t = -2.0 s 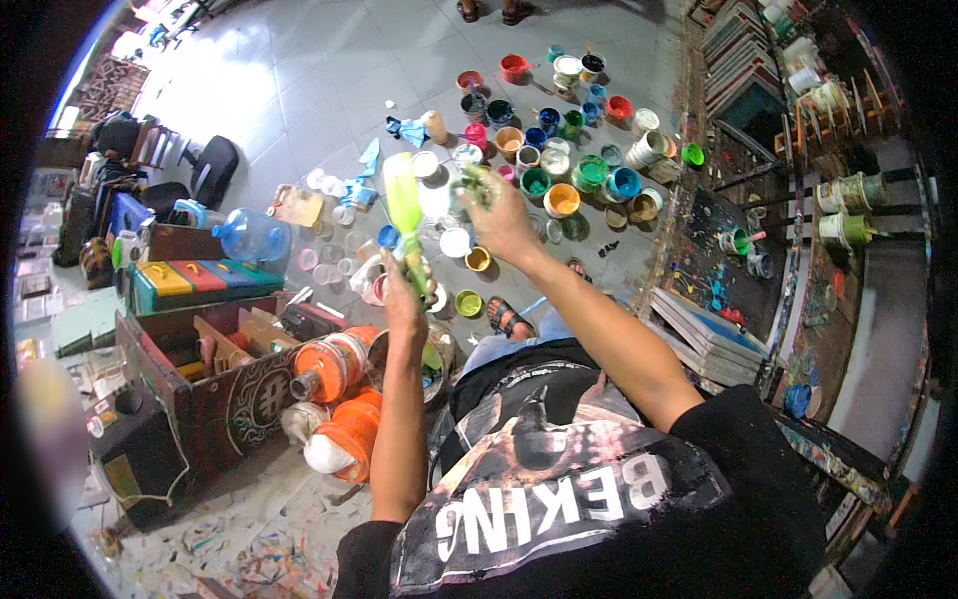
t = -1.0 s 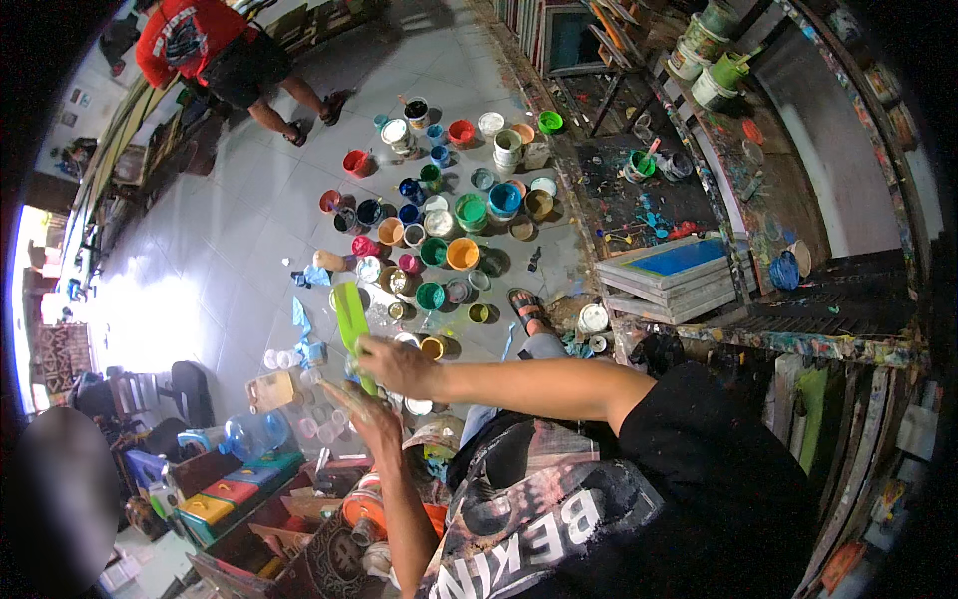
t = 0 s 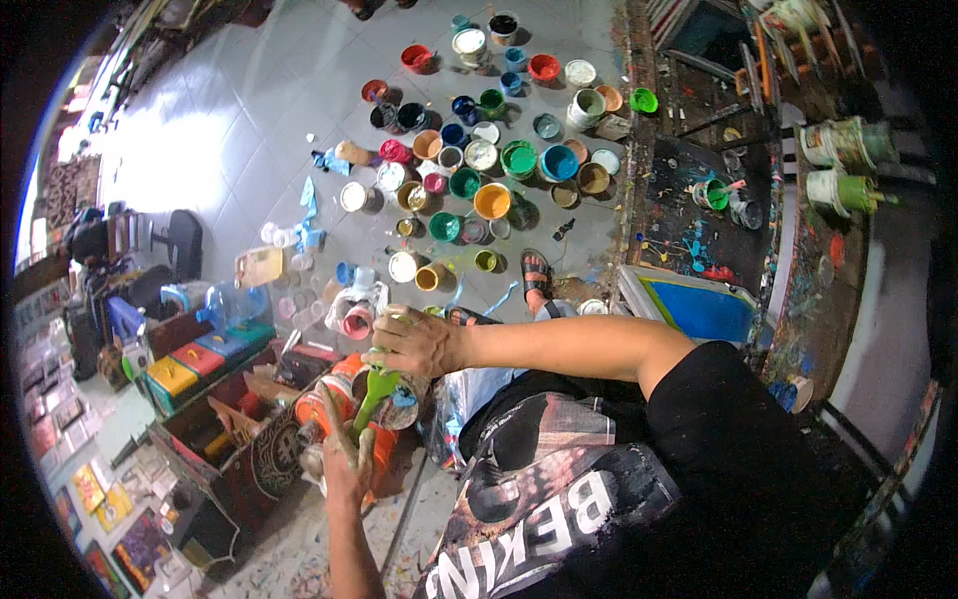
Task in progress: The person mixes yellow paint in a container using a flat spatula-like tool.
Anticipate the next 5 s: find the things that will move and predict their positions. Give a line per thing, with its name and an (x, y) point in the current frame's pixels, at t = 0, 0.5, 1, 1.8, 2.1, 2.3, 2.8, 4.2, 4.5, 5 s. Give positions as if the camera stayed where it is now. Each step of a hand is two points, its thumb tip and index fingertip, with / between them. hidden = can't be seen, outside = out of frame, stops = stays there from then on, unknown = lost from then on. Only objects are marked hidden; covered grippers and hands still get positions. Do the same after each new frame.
lime green spatula: (374, 395) (370, 430) (372, 424) (356, 337) (377, 328) (383, 335) (381, 347) (291, 416) (284, 416) (279, 415)
small paint-stained rag: (380, 355) (378, 398) (390, 366) (367, 326) (387, 318) (396, 313) (392, 288) (267, 397) (280, 419) (274, 413)
left hand: (370, 428)/(319, 387) (367, 469)/(315, 430) (355, 479)/(303, 437) (381, 382)/(347, 362) (389, 387)/(366, 360) (394, 392)/(377, 364) (387, 402)/(368, 379) (311, 441)/(322, 436) stops
right hand: (398, 365)/(372, 356) (389, 395)/(380, 382) (388, 359)/(392, 348) (360, 311)/(354, 326) (365, 330)/(368, 303) (373, 327)/(371, 308) (375, 295)/(369, 284) (279, 406)/(267, 404) (290, 426)/(280, 423) (274, 417)/(268, 411)

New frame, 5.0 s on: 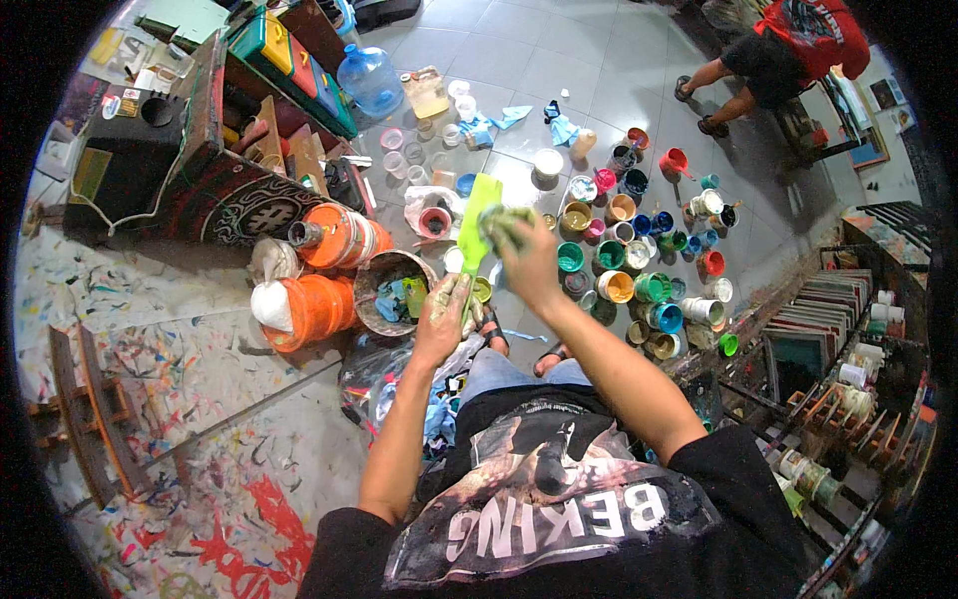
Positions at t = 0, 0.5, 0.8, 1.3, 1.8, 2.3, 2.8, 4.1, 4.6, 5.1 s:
lime green spatula: (477, 228) (515, 238) (515, 230) (520, 226) (505, 196) (513, 241) (450, 258) (508, 226) (656, 450) (644, 429)
small paint-stained rag: (500, 226) (532, 194) (504, 215) (514, 173) (481, 252) (506, 182) (475, 193) (416, 293) stops
left hand: (465, 282)/(473, 291) (496, 283)/(501, 293) (496, 278)/(500, 287) (505, 265)/(518, 266) (478, 246)/(504, 271) (496, 293)/(502, 302) (442, 309)/(469, 319) (420, 307)/(433, 303) (516, 258)/(513, 258) (608, 211)/(604, 218)
right hand: (493, 228)/(492, 216) (536, 213)/(535, 198) (525, 236)/(516, 216) (533, 200)/(533, 188) (509, 274)/(500, 260) (531, 204)/(533, 194) (471, 209)/(473, 202) (505, 266)/(501, 262) (629, 456)/(629, 463) (632, 448)/(630, 448)

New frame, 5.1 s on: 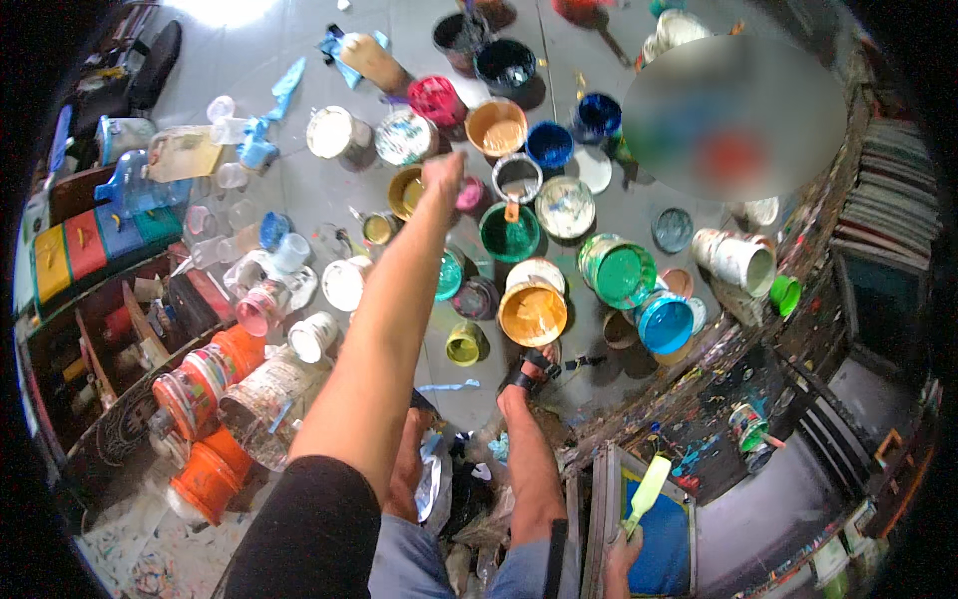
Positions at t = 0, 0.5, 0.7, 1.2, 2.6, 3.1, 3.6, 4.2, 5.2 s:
lime green spatula: (647, 494) (612, 487) (637, 508) (601, 525) (584, 468) (556, 455) (404, 462) (259, 488) (187, 555)
tub of peach paint: (495, 127) (450, 104) (502, 125) (358, 297) (431, 357) stops
yellow paint container: (385, 317) (385, 317) (385, 317) (385, 317) (387, 314) (365, 327) (285, 411) (250, 431) (190, 466)
left hand: (477, 150)/(477, 166) (467, 144)/(462, 151) (470, 132)/(457, 143) (348, 312)/(347, 311) (414, 320)/(378, 306) (395, 348)/(378, 320) (286, 434)/(300, 379) (225, 403)/(244, 384) (148, 434)/(164, 400)
right hand: (624, 531)/(622, 530) (605, 537)/(603, 533) (607, 536)/(604, 532) (571, 552)/(570, 542) (559, 511)/(570, 497) (536, 504)/(545, 490) (409, 538)/(418, 514) (318, 554)/(290, 526) (216, 567)/(214, 560)

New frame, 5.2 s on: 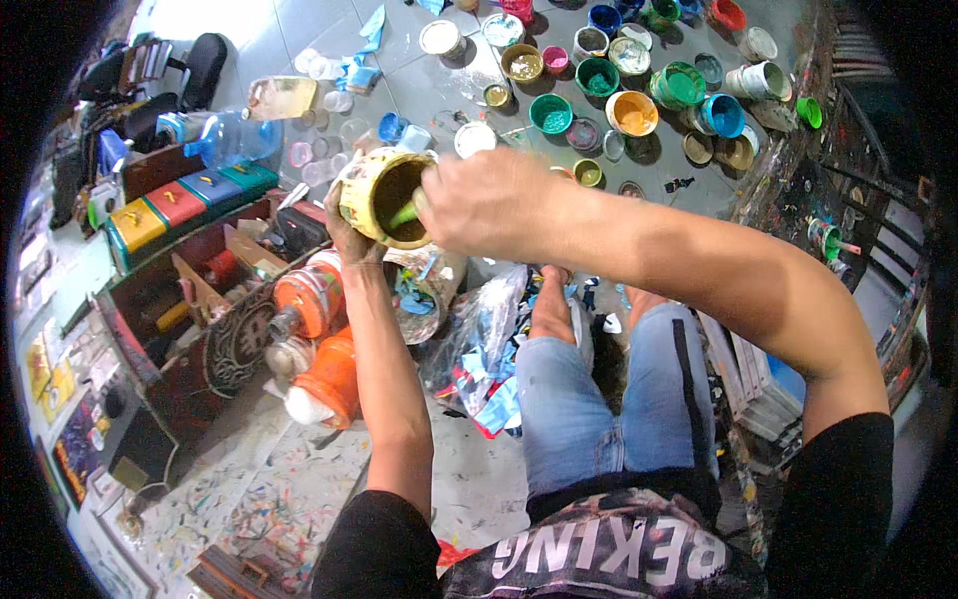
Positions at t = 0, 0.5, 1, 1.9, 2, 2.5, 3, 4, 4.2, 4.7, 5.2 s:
lime green spatula: (404, 214) (192, 240) (149, 307) (125, 332) (100, 279) (276, 162) (360, 220) (566, 214) (574, 212) (571, 194) (568, 195)
yellow paint container: (389, 198) (240, 235) (160, 264) (141, 254) (132, 226) (139, 196) (194, 210) (506, 194) (523, 190) stops
left hand: (335, 186)/(359, 158) (165, 220)/(203, 159) (88, 241)/(122, 157) (58, 229)/(102, 118) (58, 210)/(99, 112) unknown
right hand: (449, 209)/(450, 196) (296, 228)/(305, 208) (257, 312)/(247, 283) (272, 370)/(279, 331) (272, 344)/(274, 288) (399, 204)/(386, 172) (431, 266)/(412, 237) (599, 227)/(593, 224) (603, 222)/(601, 223) (596, 203)/(597, 202) (595, 223)/(589, 210)

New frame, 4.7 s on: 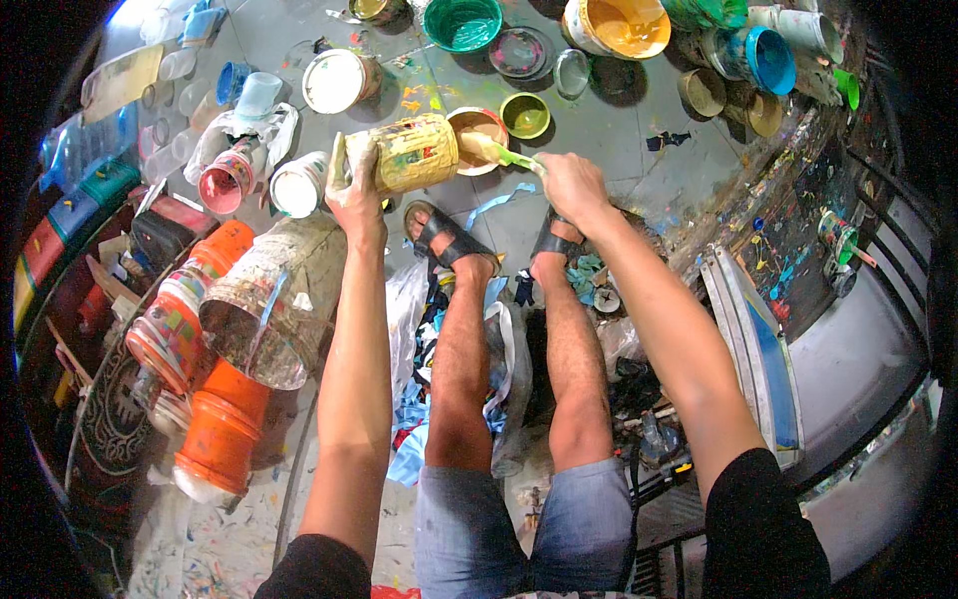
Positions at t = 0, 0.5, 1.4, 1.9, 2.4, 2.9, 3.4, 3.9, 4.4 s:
lime green spatula: (497, 153) (492, 151) (531, 178) (548, 201) (524, 197) (534, 182) (551, 193) (564, 213) (523, 189)
yellow paint container: (407, 154) (410, 158) (448, 163) (442, 167) (411, 173) (398, 187) (402, 187) (392, 205) (383, 223)
left hand: (368, 152)/(344, 137) (370, 158)/(350, 145) (426, 157)/(398, 145) (414, 162)/(389, 150) (367, 180)/(363, 165) (338, 199)/(359, 173) (338, 201)/(365, 173) (327, 223)/(348, 192) (324, 236)/(345, 205)
right hand: (541, 168)/(542, 164) (538, 198)/(528, 176) (578, 231)/(565, 202) (595, 260)/(581, 231) (575, 253)/(568, 231) (585, 217)/(584, 218) (604, 232)/(604, 231) (609, 254)/(609, 255) (578, 221)/(580, 223)

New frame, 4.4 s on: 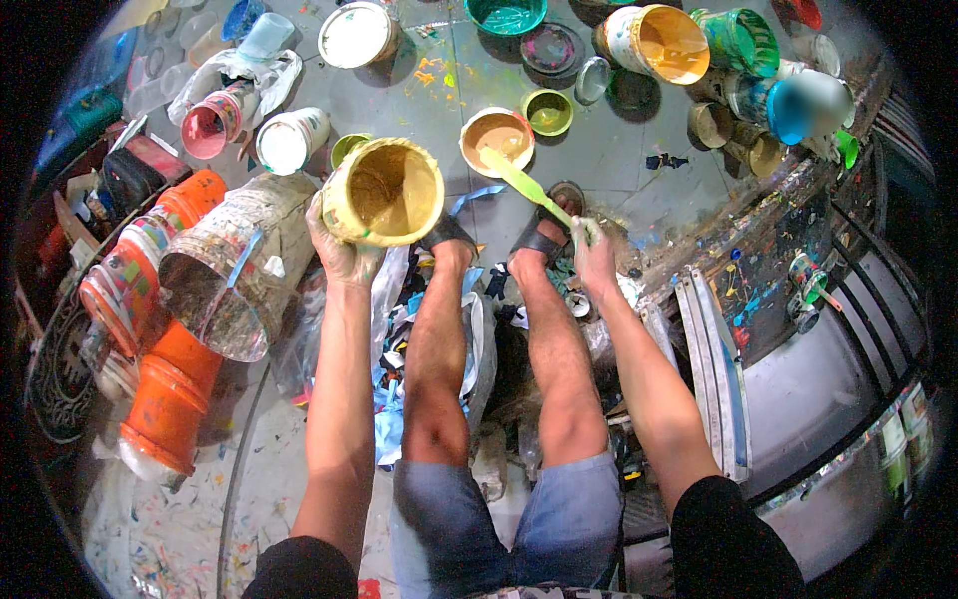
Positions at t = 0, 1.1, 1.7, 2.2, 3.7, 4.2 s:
lime green spatula: (522, 183) (774, 389) hidden hidden hidden hidden
yellow paint container: (382, 192) (84, 390) hidden hidden hidden hidden
left hand: (316, 195)/(344, 166) (48, 416)/(34, 293) unknown
right hand: (573, 224)/(573, 226) (709, 472)/(715, 444) unknown

